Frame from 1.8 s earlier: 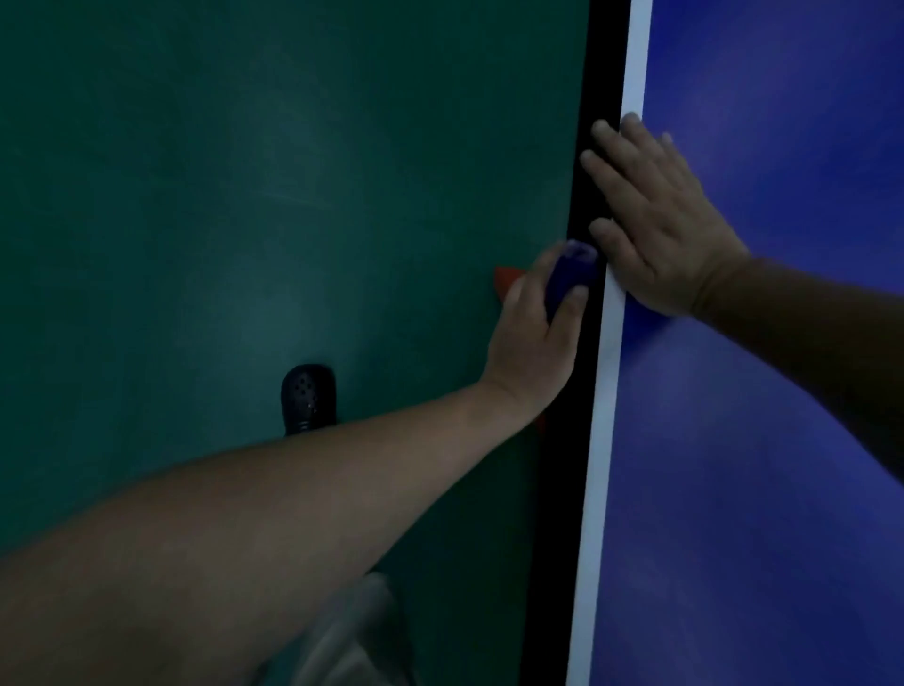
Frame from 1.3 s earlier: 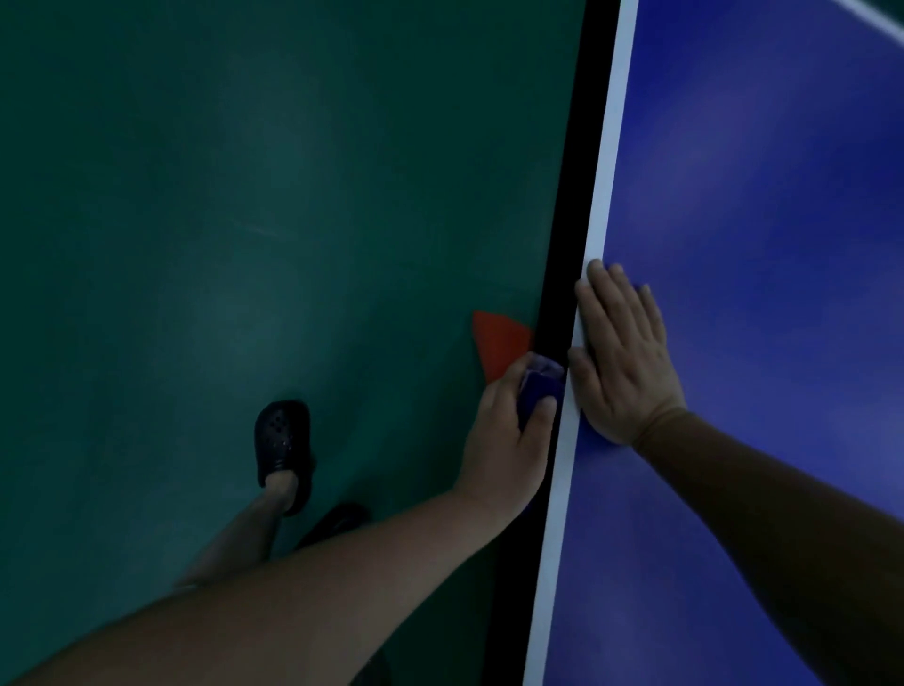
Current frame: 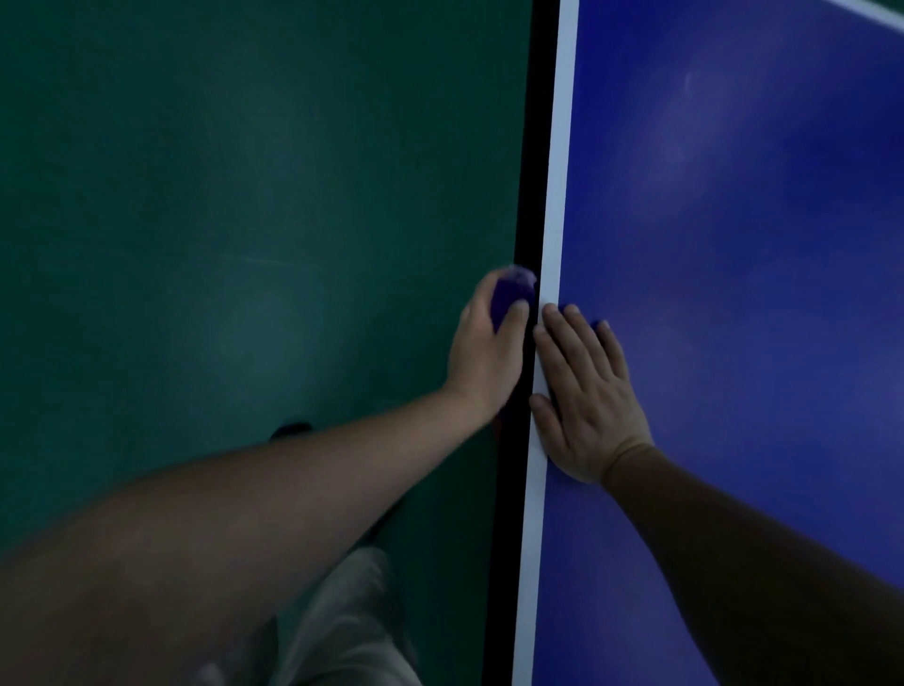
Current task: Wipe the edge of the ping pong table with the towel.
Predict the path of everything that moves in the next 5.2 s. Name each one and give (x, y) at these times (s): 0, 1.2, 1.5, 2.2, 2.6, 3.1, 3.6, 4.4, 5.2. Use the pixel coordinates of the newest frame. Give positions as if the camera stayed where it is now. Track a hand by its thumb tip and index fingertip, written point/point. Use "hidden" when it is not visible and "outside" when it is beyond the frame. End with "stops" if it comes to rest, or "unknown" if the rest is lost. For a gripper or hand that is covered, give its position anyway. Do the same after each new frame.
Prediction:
folded purple towel: (511, 300) (526, 159) (525, 120) (531, 51) (524, 63) (534, 15) outside outside outside
left hand: (521, 302)/(522, 274) (535, 161)/(550, 119) (536, 119)/(538, 79) (547, 50)/(545, 19) (535, 63)/(537, 35) outside outside outside outside
right hand: (535, 384)/(542, 322) (555, 179)/(563, 132) (560, 93)/(562, 39) (564, 96)/(567, 39) (565, 97)/(570, 43) (565, 99)/(569, 47) (567, 58)/(576, 5) outside outside

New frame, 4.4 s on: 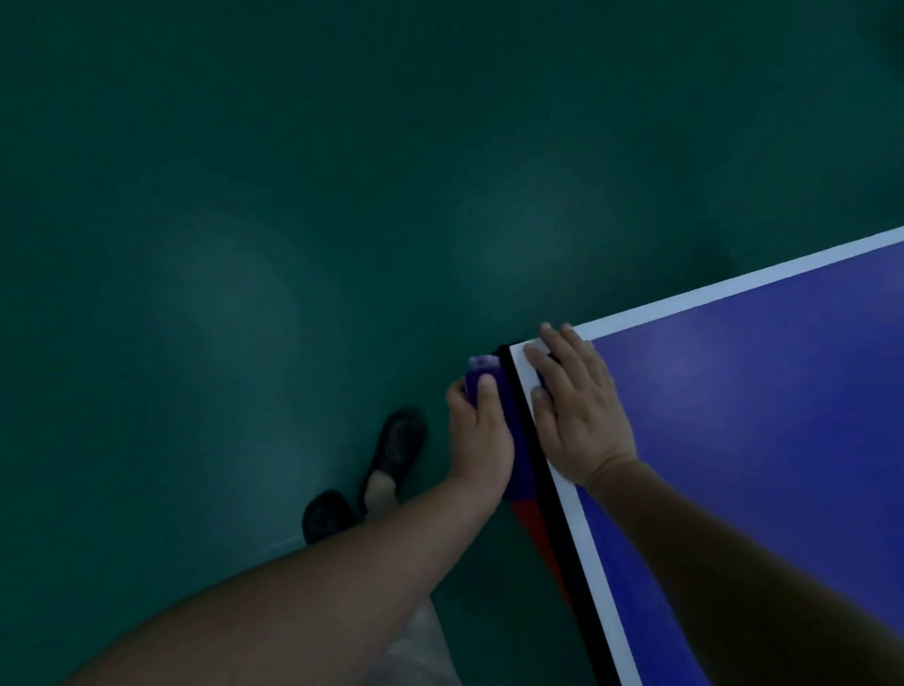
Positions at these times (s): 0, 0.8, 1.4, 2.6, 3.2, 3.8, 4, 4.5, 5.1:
folded purple towel: (497, 410) (540, 316) (599, 298) (579, 308) (625, 291) (700, 273) (698, 267) (745, 253) (766, 249)
left hand: (486, 373)/(486, 375) (568, 306)/(560, 303) (636, 284)/(627, 291) (584, 302)/(593, 285) (615, 299)/(648, 268) (693, 278)/(726, 256) (693, 274)/(723, 257) (737, 271)/(771, 235) (763, 264)/(794, 239)
right hand: (540, 385)/(534, 347) (537, 386)/(534, 350) (575, 347)/(615, 343) (578, 345)/(615, 339) (581, 345)/(616, 339) (726, 278)/(755, 279) (767, 268)/(798, 265) (766, 269)/(799, 264) (774, 272)/(804, 262)

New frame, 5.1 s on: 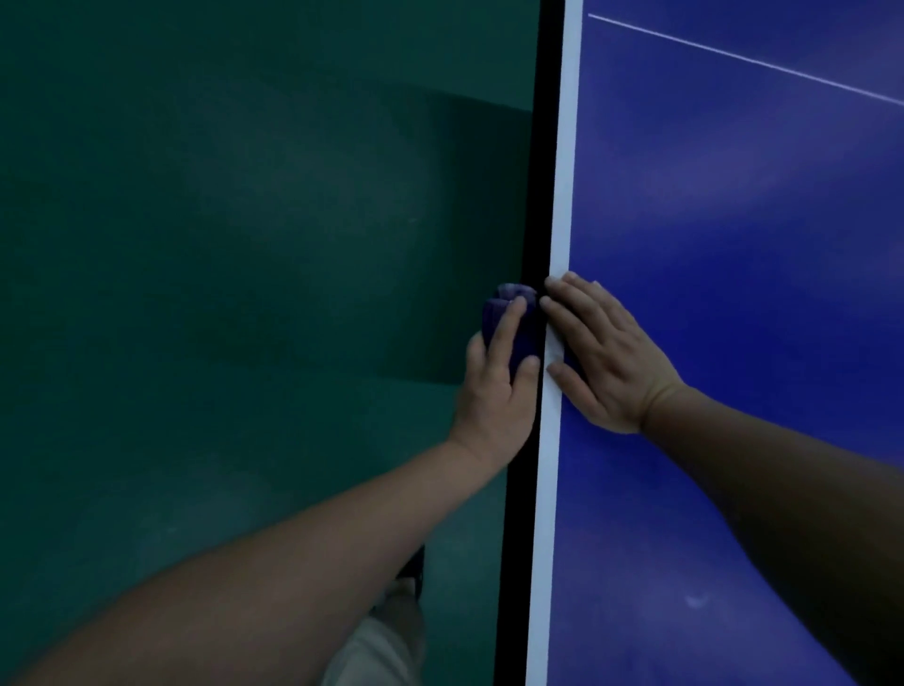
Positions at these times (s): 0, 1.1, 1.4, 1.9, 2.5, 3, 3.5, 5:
folded purple towel: (514, 337) (516, 311) (522, 239) (523, 177) (528, 85) (536, 48) outside outside
left hand: (531, 355)/(519, 294) (524, 326)/(517, 268) (530, 253)/(520, 197) (529, 187)/(520, 134) (534, 98)/(524, 44) (545, 67)/(536, 7) (556, 14)/outside outside
right hand: (549, 355)/(548, 291) (557, 344)/(567, 281) (558, 344)/(567, 280) (554, 333)/(574, 264) (556, 19)/outside (570, 27)/outside (567, 27)/outside (570, 1)/outside

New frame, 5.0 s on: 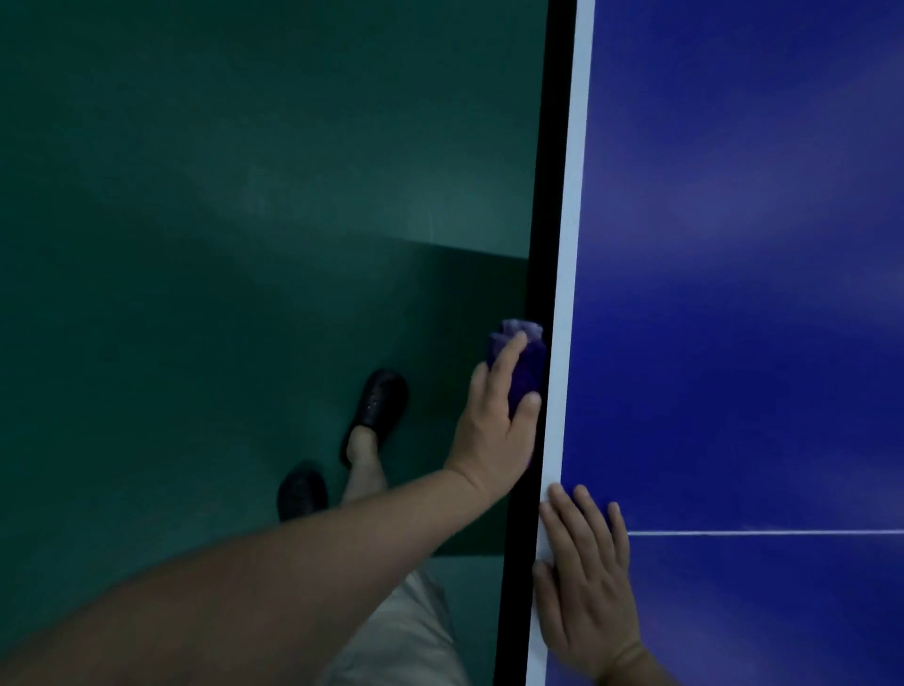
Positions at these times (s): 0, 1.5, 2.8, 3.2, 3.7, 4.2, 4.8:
folded purple towel: (521, 371) (537, 145) outside outside outside outside outside
left hand: (531, 390)/(522, 333) (547, 163)/(542, 102) outside outside outside outside outside
right hand: (543, 553)/(546, 495) (565, 111)/(586, 85) outside outside outside outside outside

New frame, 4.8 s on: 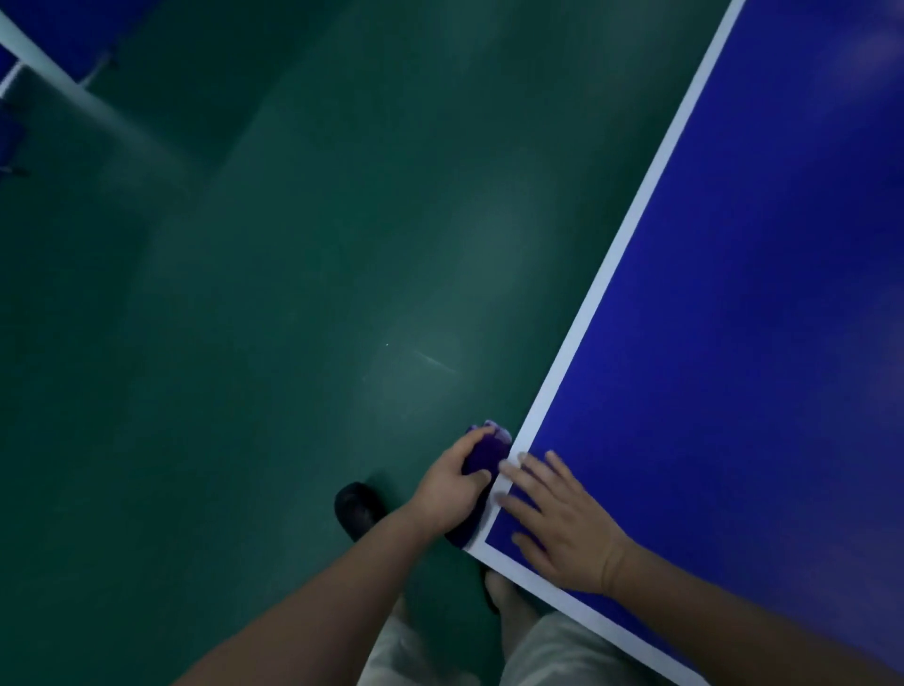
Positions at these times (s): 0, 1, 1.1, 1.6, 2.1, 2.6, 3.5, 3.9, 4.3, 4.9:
folded purple towel: (483, 467) (547, 352) (544, 353) (564, 324) (554, 335) (589, 264) (631, 169) (652, 139) (663, 116) (683, 79)
left hand: (482, 477)/(500, 431) (546, 362)/(546, 324) (547, 363)/(548, 326) (561, 334)/(565, 297) (555, 345)/(560, 313) (591, 268)/(596, 243) (636, 172)/(640, 152) (652, 143)/(656, 122) (666, 117)/(669, 101) (684, 83)/(683, 65)
right hand: (515, 534)/(503, 493) (568, 339)/(589, 302) (569, 338)/(591, 302) (573, 341)/(590, 305) (576, 338)/(600, 301) (599, 286)/(617, 269) (623, 219)/(648, 197) (624, 217)/(648, 195) (686, 96)/(703, 88) (715, 56)/(725, 41)

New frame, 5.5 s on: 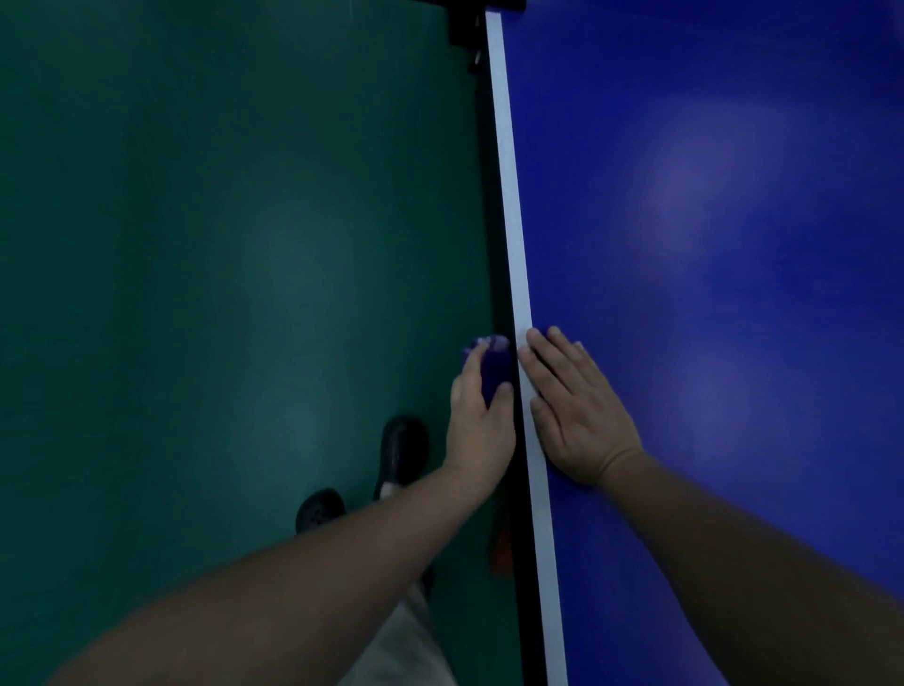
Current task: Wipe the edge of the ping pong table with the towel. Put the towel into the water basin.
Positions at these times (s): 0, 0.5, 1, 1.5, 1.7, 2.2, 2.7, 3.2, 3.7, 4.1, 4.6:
folded purple towel: (494, 375) (499, 321) (486, 249) (485, 170) (477, 94) (474, 116) (475, 111) (461, 95) (363, 31) (394, 192) outside
left hand: (502, 383)/(488, 336) (505, 327)/(494, 280) (493, 249)/(488, 207) (494, 179)/(484, 133) (481, 90)/(473, 60) (480, 111)/(473, 78) (482, 121)/(481, 69) (490, 101)/(459, 73) (373, 45)/outside (343, 254)/(481, 171) unknown
right hand: (537, 389)/(528, 341) (531, 378)/(532, 333) (510, 166)/(510, 131) (513, 169)/(509, 130) (514, 172)/(509, 134) (505, 97)/(505, 81) (505, 88)/(501, 71) (500, 72)/(500, 63) (434, 110)/(476, 91) (442, 324)/(535, 301) unknown

